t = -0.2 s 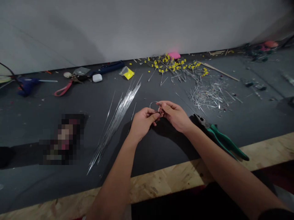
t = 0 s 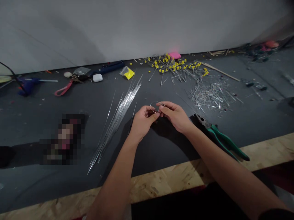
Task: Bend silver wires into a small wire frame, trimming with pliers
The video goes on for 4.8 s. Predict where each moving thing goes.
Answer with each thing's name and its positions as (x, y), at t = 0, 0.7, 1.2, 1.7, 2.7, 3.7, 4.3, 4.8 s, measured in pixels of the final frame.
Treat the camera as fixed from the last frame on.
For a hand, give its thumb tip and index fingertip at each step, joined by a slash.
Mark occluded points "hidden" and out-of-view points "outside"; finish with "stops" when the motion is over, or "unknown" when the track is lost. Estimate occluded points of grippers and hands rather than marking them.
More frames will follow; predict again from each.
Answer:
left hand: (160, 114)/(156, 109) (159, 118)/(161, 106) (158, 113)/(154, 101) (157, 114)/(153, 103) (161, 116)/(157, 104) (157, 111)/(156, 108) (160, 112)/(158, 112) (158, 111)/(155, 108)
right hand: (160, 108)/(157, 106) (160, 107)/(156, 108) (161, 106)/(157, 105) (159, 110)/(158, 110) (162, 104)/(162, 108) (165, 102)/(160, 105) (162, 105)/(158, 106) (160, 106)/(157, 107)

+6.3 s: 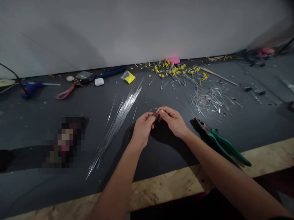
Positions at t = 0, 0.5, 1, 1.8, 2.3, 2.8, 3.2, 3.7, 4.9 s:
left hand: (156, 118)/(157, 117) (157, 112)/(158, 115) (162, 116)/(160, 117) (161, 118)/(160, 116) (156, 114)/(154, 111) (155, 114)/(153, 111) (155, 114)/(152, 113) (156, 113)/(149, 108) (157, 115)/(157, 116)
right hand: (159, 111)/(156, 113) (162, 108)/(158, 112) (163, 110)/(159, 112) (164, 107)/(161, 111) (161, 111)/(157, 111) (158, 114)/(152, 113) (159, 113)/(154, 113) stops

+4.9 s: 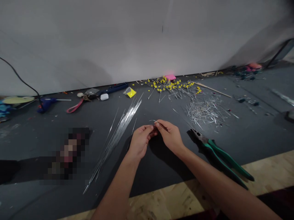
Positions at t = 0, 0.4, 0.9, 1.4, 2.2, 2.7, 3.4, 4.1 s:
small looped silver wire frame: (154, 124) (154, 123) (153, 125) (150, 129) (153, 130) (156, 128) (159, 132) (159, 127)
left hand: (155, 127)/(155, 127) (155, 127)/(156, 128) (153, 129)/(154, 126) (153, 133)/(155, 126) (153, 134)/(154, 122) (126, 157)/(125, 147) (116, 189)/(115, 184) (138, 185)/(138, 164)
right hand: (158, 124)/(154, 125) (158, 123)/(155, 123) (158, 124)/(154, 124) (155, 130)/(152, 128) (157, 130)/(153, 128) (160, 127)/(156, 120) (164, 128)/(159, 126) (163, 124)/(159, 122)

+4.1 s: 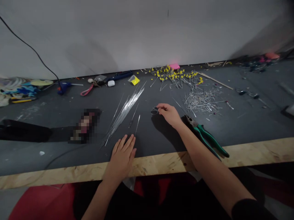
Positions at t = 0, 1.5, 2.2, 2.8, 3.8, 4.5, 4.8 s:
green-handled pliers: (203, 133) (196, 150) (181, 166) (176, 169) (179, 166) (179, 163) (204, 144)
single straight silver wire: (137, 128) (151, 131) (165, 138) (164, 143) (166, 144) (159, 140) (146, 134)
left hand: (135, 151)/(136, 138) (136, 141)/(135, 140) (146, 146)/(147, 146) (155, 150)/(153, 146) (153, 151)/(152, 150) (153, 144)/(154, 143) (139, 138)/(139, 137)
right hand: (159, 109)/(157, 107) (200, 161)/(194, 158) (193, 195)/(181, 177) (182, 192)/(173, 179) (183, 187)/(179, 180) (182, 184)/(180, 175) (203, 157)/(199, 151)

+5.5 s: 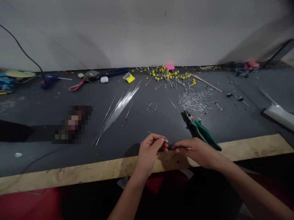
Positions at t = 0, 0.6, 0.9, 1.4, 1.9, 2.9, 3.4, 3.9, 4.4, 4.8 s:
small looped silver wire frame: (152, 108) (152, 108) (152, 107) (152, 104) (151, 99) (154, 101) (152, 98) stops
single straight silver wire: (168, 142) (146, 126) (145, 110) (141, 100) (146, 102) (150, 103) (149, 100) stops
left hand: (164, 138)/(165, 141) (142, 121)/(143, 121) (145, 107)/(142, 103) (142, 101)/(142, 100) (145, 102)/(148, 102) (152, 102)/(153, 104) (150, 101)/(149, 97) (149, 100)/(151, 98) (147, 98)/(150, 98) (149, 101)/(151, 99)
right hand: (175, 150)/(170, 152) (154, 131)/(150, 126) (152, 109)/(156, 101) (154, 104)/(154, 101) (153, 103)/(153, 103) (153, 101)/(153, 98) (158, 97)/(160, 97) (155, 97)/(157, 98) (153, 100)/(153, 98) (154, 98)/(154, 98)

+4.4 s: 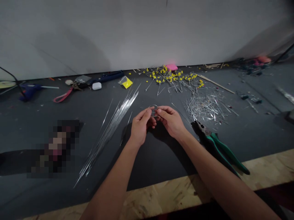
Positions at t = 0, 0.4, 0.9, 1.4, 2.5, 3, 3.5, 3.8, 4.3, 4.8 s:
left hand: (151, 110)/(154, 108) (154, 112)/(155, 109) (151, 111)/(152, 109) (151, 112)/(152, 109) (149, 111)/(151, 110) (151, 111)/(152, 110) (151, 111)/(151, 111) (150, 111)/(151, 111) (149, 111)/(150, 112) (153, 113)/(154, 114)
right hand: (158, 112)/(158, 109) (159, 109)/(160, 109) (159, 110)/(158, 109) (159, 110)/(158, 109) (158, 111)/(157, 111) (159, 110)/(158, 112) (159, 110)/(158, 112) (158, 111)/(158, 112) (159, 111)/(157, 110) (156, 115)/(154, 116)

